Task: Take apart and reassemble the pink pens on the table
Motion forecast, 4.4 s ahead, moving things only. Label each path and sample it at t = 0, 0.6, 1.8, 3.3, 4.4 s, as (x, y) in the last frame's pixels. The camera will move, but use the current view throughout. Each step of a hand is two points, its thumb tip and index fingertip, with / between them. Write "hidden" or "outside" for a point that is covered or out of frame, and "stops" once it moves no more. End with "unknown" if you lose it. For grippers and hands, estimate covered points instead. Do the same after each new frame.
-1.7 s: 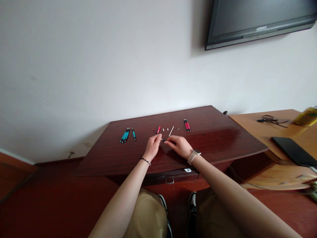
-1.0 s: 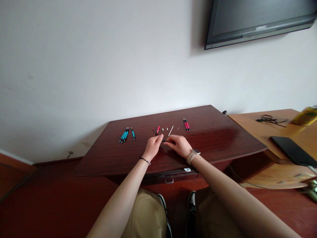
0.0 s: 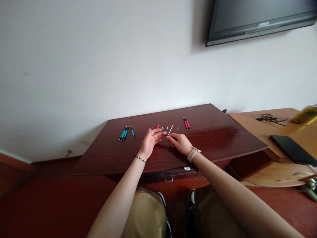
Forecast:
small metal pen tip: hidden hidden (149, 140) (147, 130) hidden
left hand: (151, 129)/(162, 130) (163, 137)/(163, 138) (150, 131)/(148, 140) (144, 128)/(144, 127) (143, 129)/(143, 126)

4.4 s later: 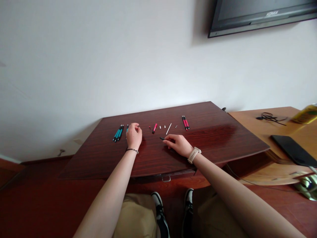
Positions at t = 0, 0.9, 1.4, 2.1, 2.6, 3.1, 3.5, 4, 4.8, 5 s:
black pen grip section: (162, 139) (165, 135) (144, 128) stops
left hand: (139, 128)/(139, 125) (165, 140)/(166, 133) (146, 132)/(146, 126) (145, 132)/(146, 128) (142, 132)/(144, 129) (159, 146)/(161, 143) (161, 149)/(162, 142) stops
right hand: (164, 142)/(165, 144) (166, 140)/(165, 136) (166, 141)/(164, 139) (167, 140)/(164, 138) (167, 141)/(164, 140) (167, 146)/(164, 143) (164, 149)/(161, 142) stops

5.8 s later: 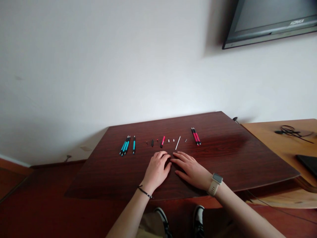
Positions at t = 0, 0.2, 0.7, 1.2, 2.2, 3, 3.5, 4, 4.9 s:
pink pen barrel: (162, 141) (162, 141) (162, 141) (163, 140) (161, 152) (167, 155) (173, 153) (172, 150) (163, 144)
left hand: (169, 162)/(172, 158) (167, 158)/(169, 152) (167, 152)/(167, 143) (165, 147)/(167, 143) (155, 155)/(161, 150) (162, 155)/(167, 147) (171, 156)/(174, 150) (172, 156)/(174, 150) (166, 149)/(166, 147)
right hand: (176, 171)/(170, 161) (177, 172)/(170, 161) (177, 172)/(170, 161) (179, 174)/(171, 164) (182, 178)/(174, 167) (177, 160)/(174, 153) (174, 158)/(173, 157) (175, 157)/(174, 157) (183, 162)/(181, 148)

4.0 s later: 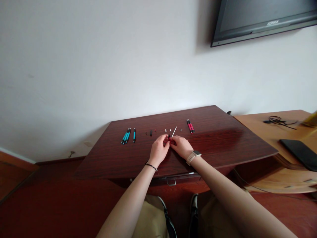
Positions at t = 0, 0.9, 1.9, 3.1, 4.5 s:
pink pen barrel: (168, 138) (161, 134) (161, 136) stops
left hand: (168, 142)/(170, 137) (163, 137)/(163, 136) (160, 142)/(160, 141) (164, 140)/(164, 140) (160, 143)/(160, 140)
right hand: (171, 143)/(171, 144) (178, 147)/(177, 136) (179, 147)/(176, 142) stops

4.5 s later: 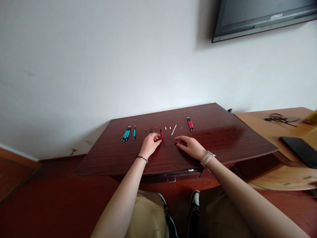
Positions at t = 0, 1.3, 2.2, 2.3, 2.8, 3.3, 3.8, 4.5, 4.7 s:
black pen grip section: (151, 130) hidden (149, 136) (149, 135) (169, 134) (176, 137) (179, 138) stops
left hand: (160, 141)/(160, 138) (149, 136)/(154, 134) (148, 137)/(150, 132) (147, 136)/(149, 131) (166, 137)/(168, 128) (172, 141)/(174, 130) (145, 133)/(146, 129) (150, 134)/(148, 129) (151, 134)/(149, 129)
right hand: (178, 145)/(175, 141) (178, 145)/(174, 141) (178, 145)/(175, 142) (178, 145)/(174, 142) (178, 138)/(176, 133) (180, 137)/(180, 136) (181, 138)/(181, 137) (178, 142)/(177, 140) (178, 142)/(177, 140)

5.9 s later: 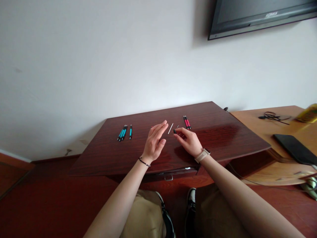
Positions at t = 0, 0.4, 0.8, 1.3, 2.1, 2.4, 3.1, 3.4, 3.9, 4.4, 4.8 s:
left hand: (165, 141)/(169, 125) (172, 143)/(176, 129) (173, 143)/(177, 130) (173, 142)/(176, 130) (172, 142)/(175, 130) (173, 143)/(176, 130) (173, 141)/(175, 129) stops

